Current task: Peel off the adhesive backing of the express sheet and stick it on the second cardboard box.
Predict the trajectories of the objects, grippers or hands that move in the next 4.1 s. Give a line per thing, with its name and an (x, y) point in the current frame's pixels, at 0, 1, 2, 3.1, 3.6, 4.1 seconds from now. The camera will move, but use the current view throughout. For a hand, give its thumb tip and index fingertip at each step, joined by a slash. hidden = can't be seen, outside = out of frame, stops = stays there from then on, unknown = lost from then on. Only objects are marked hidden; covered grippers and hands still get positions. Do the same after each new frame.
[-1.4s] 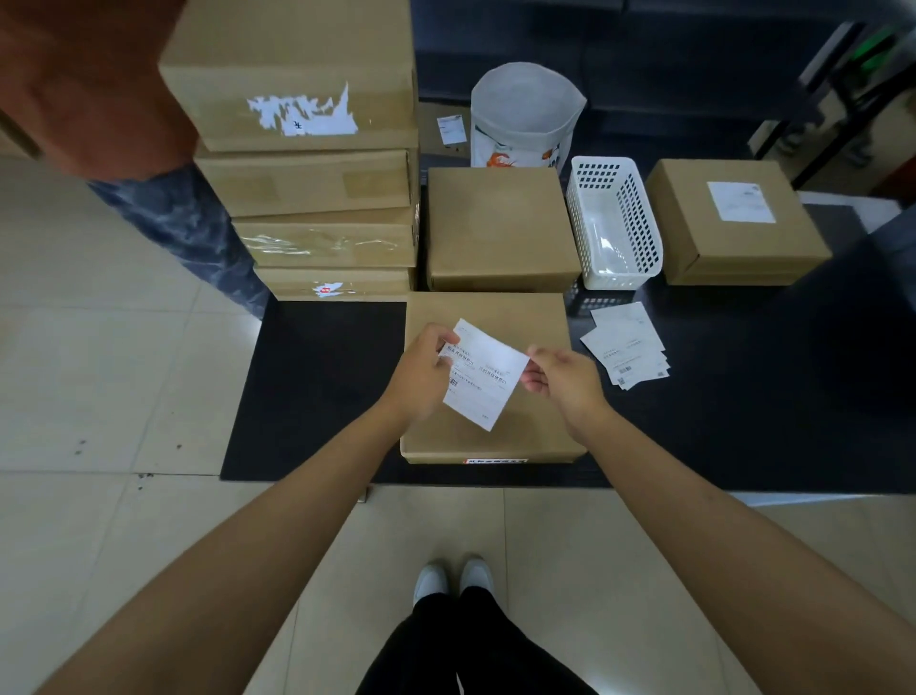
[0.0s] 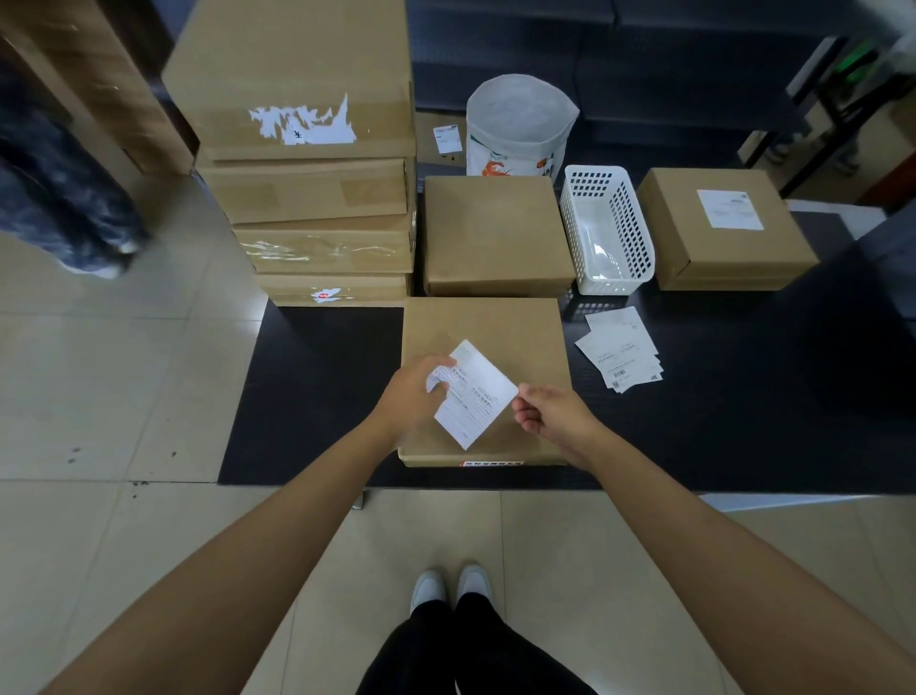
white shipping label: (471, 393) (473, 396) (465, 372) (468, 378) stops
left hand: (444, 381)/(456, 363) (477, 383)/(481, 390) (479, 398)/(484, 397) (473, 403)/(476, 403) (466, 403)/(470, 403) (469, 407)/(468, 409)
right hand: (521, 387)/(512, 400) (495, 375)/(485, 385) (491, 388)/(481, 411) (481, 397)/(472, 408) stops

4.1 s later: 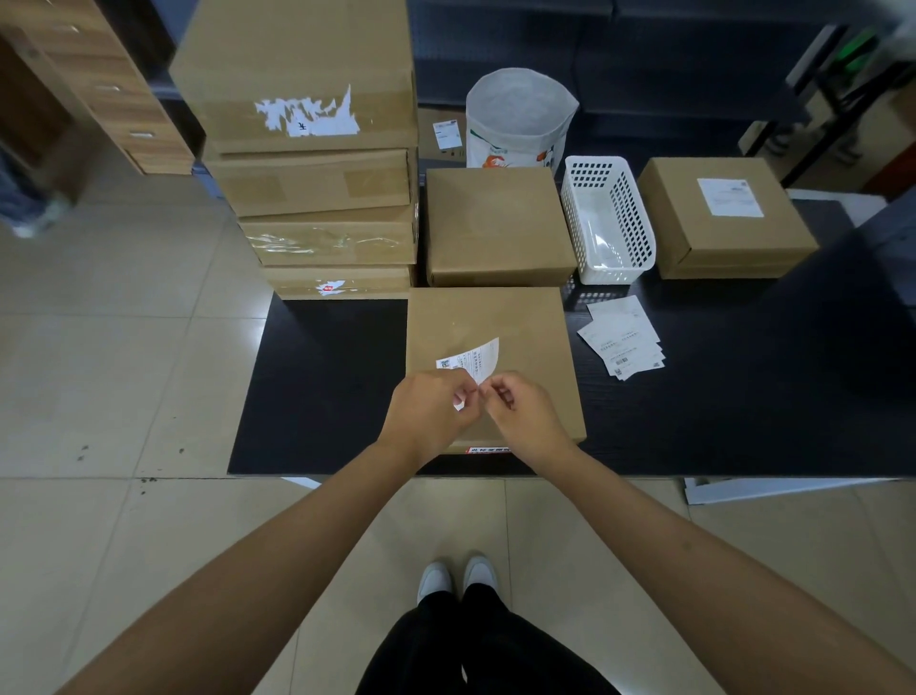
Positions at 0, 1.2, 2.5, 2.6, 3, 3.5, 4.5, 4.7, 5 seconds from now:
white shipping label: (471, 365) (485, 372) (535, 260) (548, 246) (556, 227) (564, 224) (511, 337) (509, 339) (507, 325)
translucent label backing sheet: hidden (494, 375) (608, 273) (611, 256) (595, 253) (603, 238) stops
left hand: (474, 392)/(473, 394) (452, 371)/(459, 373) (509, 236)/(520, 235) (522, 223)/(531, 224) (529, 208)/(540, 209) (543, 201)/(552, 206) (464, 349)/(473, 345) (459, 346)/(471, 344) (468, 309)/(471, 337)
right hand: (484, 387)/(477, 394) (508, 376)/(504, 380) (633, 259)/(632, 255) (638, 240)/(636, 235) (622, 246)/(619, 240) (612, 198)/(605, 228) (530, 343)/(527, 339) (529, 346)/(526, 341) (519, 335)/(520, 334)

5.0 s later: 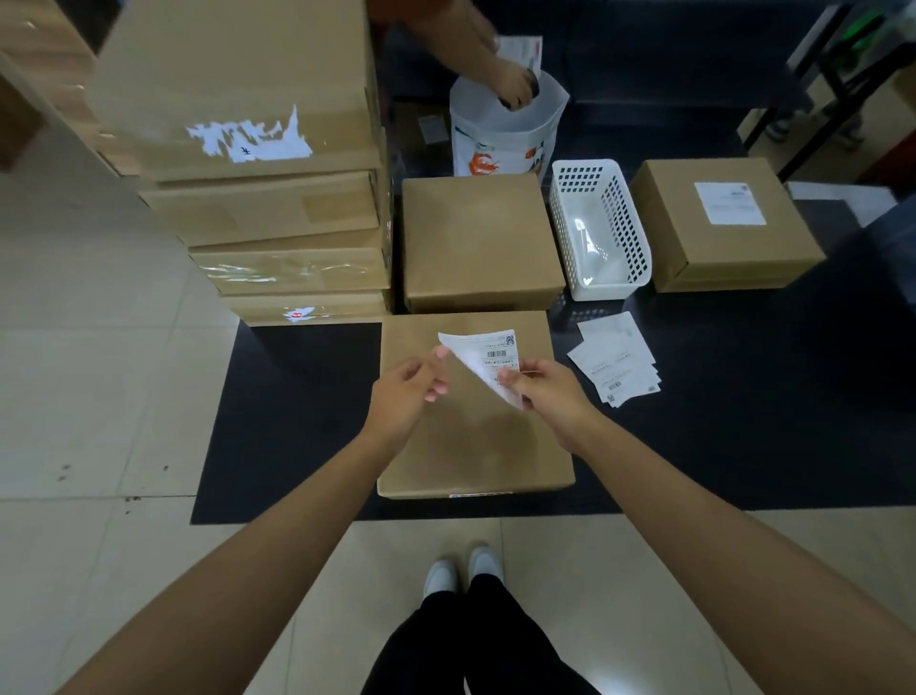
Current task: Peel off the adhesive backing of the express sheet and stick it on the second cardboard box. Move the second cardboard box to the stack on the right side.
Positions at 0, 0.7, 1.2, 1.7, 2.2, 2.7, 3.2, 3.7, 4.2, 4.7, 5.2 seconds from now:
large brown cardboard box: (472, 403) (472, 403) (472, 403) (472, 403) (472, 403) (472, 403) (472, 403) (473, 403) (520, 419) (739, 424) (806, 339)
white shipping label: (487, 361) (470, 381) (471, 391) (466, 390) (473, 391) (474, 392) (474, 392) (474, 394) (523, 409) (748, 413) (819, 327)
left hand: (441, 349)/(447, 376) (442, 373)/(436, 386) (440, 379)/(428, 382) (458, 396)/(448, 357) (465, 426)/(456, 384) (452, 427)/(434, 385) (443, 438)/(405, 407) (414, 423)/(389, 420) (457, 438)/(430, 429) (694, 444)/(642, 434) (770, 349)/(717, 351)
right hand: (499, 373)/(502, 369) (497, 362)/(503, 373) (497, 378)/(518, 361) (470, 402)/(481, 356) (470, 431)/(472, 393) (475, 430)/(499, 378) (491, 432)/(526, 389) (529, 422)/(565, 405) (586, 442)/(620, 423) (837, 451)/(848, 431) (908, 361)/(908, 356)

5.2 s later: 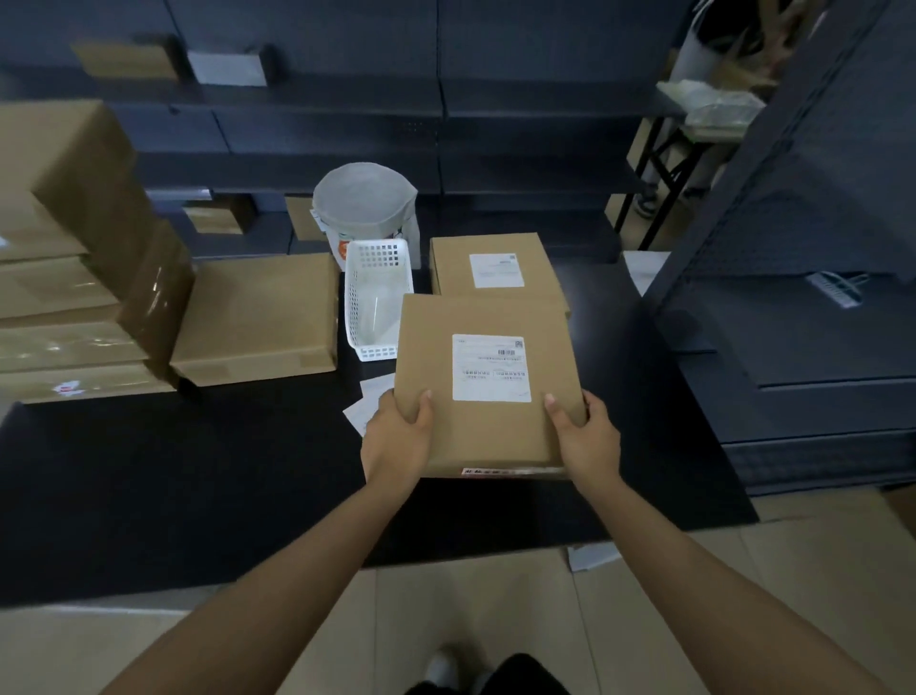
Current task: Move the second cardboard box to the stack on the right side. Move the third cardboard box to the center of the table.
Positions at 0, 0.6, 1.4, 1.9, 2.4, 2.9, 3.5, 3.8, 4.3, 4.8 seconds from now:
large brown cardboard box: (490, 380) (502, 237) (500, 250) stops
white shipping label: (491, 368) (503, 223) (501, 234) stops
left hand: (425, 389)/(405, 395) (460, 232)/(438, 248) (460, 242)/(439, 257) (421, 247)/(401, 256) (293, 270)/(279, 278) (174, 320)/(168, 308) (172, 338)/(174, 321) (195, 324)/(196, 309) (207, 324)/(173, 327) (189, 332)/(161, 332)
right hand: (550, 393)/(577, 389) (553, 230)/(569, 235) (547, 237)/(564, 244) (542, 234)/(555, 229) (402, 258)/(411, 252) (270, 319)/(280, 295) (258, 341)/(266, 316) (276, 333)/(290, 313) (294, 319)/(332, 322) (285, 334)/(330, 339)

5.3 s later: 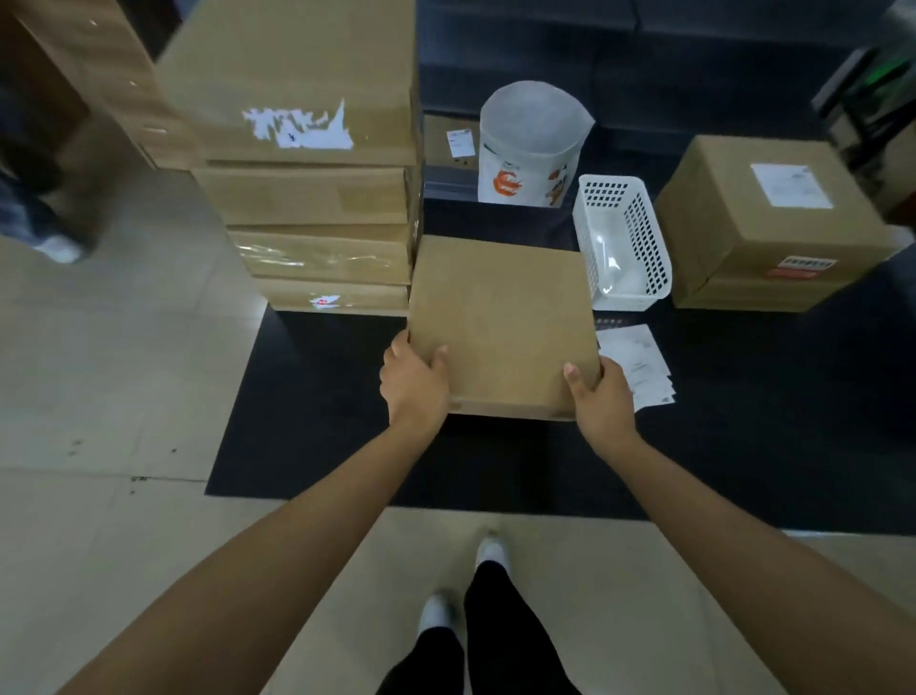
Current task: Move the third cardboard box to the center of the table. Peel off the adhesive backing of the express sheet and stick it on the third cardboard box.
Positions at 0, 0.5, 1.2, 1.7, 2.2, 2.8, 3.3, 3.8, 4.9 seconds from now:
plain brown cardboard box: (502, 327) (494, 379) stops
white shipping label: (640, 374) (640, 374) (640, 374) (640, 374) (640, 374) (640, 374) (620, 377) (620, 373) (524, 349)
left hand: (440, 345)/(403, 333) (437, 408)/(400, 394) (472, 413)/(456, 377) (531, 417)/(521, 380) (547, 409)/(538, 377) (631, 365)/(614, 337) (616, 356)/(604, 334) (611, 360)/(598, 348) (476, 334)/(475, 311)
right hand: (568, 362)/(582, 360) (553, 419)/(575, 411) (573, 429)/(593, 399) (609, 441)/(615, 398) (630, 438)/(638, 401) (667, 397)/(673, 366) (625, 394)/(634, 356) (626, 392)/(630, 362) (520, 371)/(530, 324)

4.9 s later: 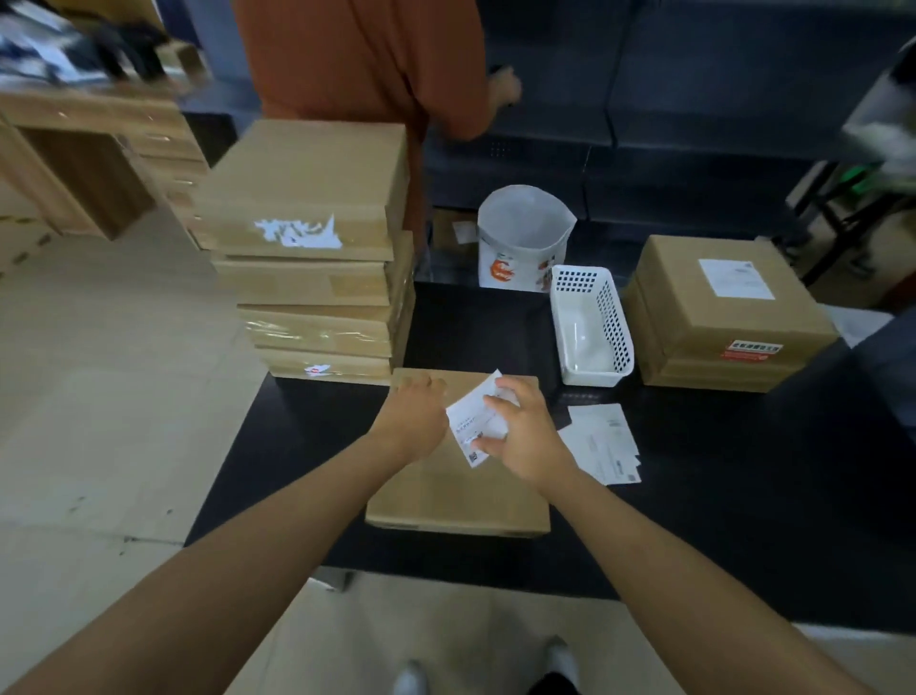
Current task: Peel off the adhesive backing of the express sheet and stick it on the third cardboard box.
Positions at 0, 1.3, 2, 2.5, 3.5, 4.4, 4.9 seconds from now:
white shipping label: (481, 417) (406, 461) (419, 462) (428, 448) (428, 454) (424, 466) (417, 472)
left hand: (436, 402)/(438, 382) (389, 407)/(403, 411) (432, 461)/(428, 457) (432, 465)/(428, 466) (429, 467)/(428, 465) (419, 466)/(426, 467) (414, 467)/(415, 473)
right hand: (474, 438)/(486, 395) (456, 448)/(446, 456) (442, 451)/(431, 456) (429, 458)/(431, 463) (444, 458)/(432, 468) (431, 473)/(422, 479) (428, 472)/(426, 476)

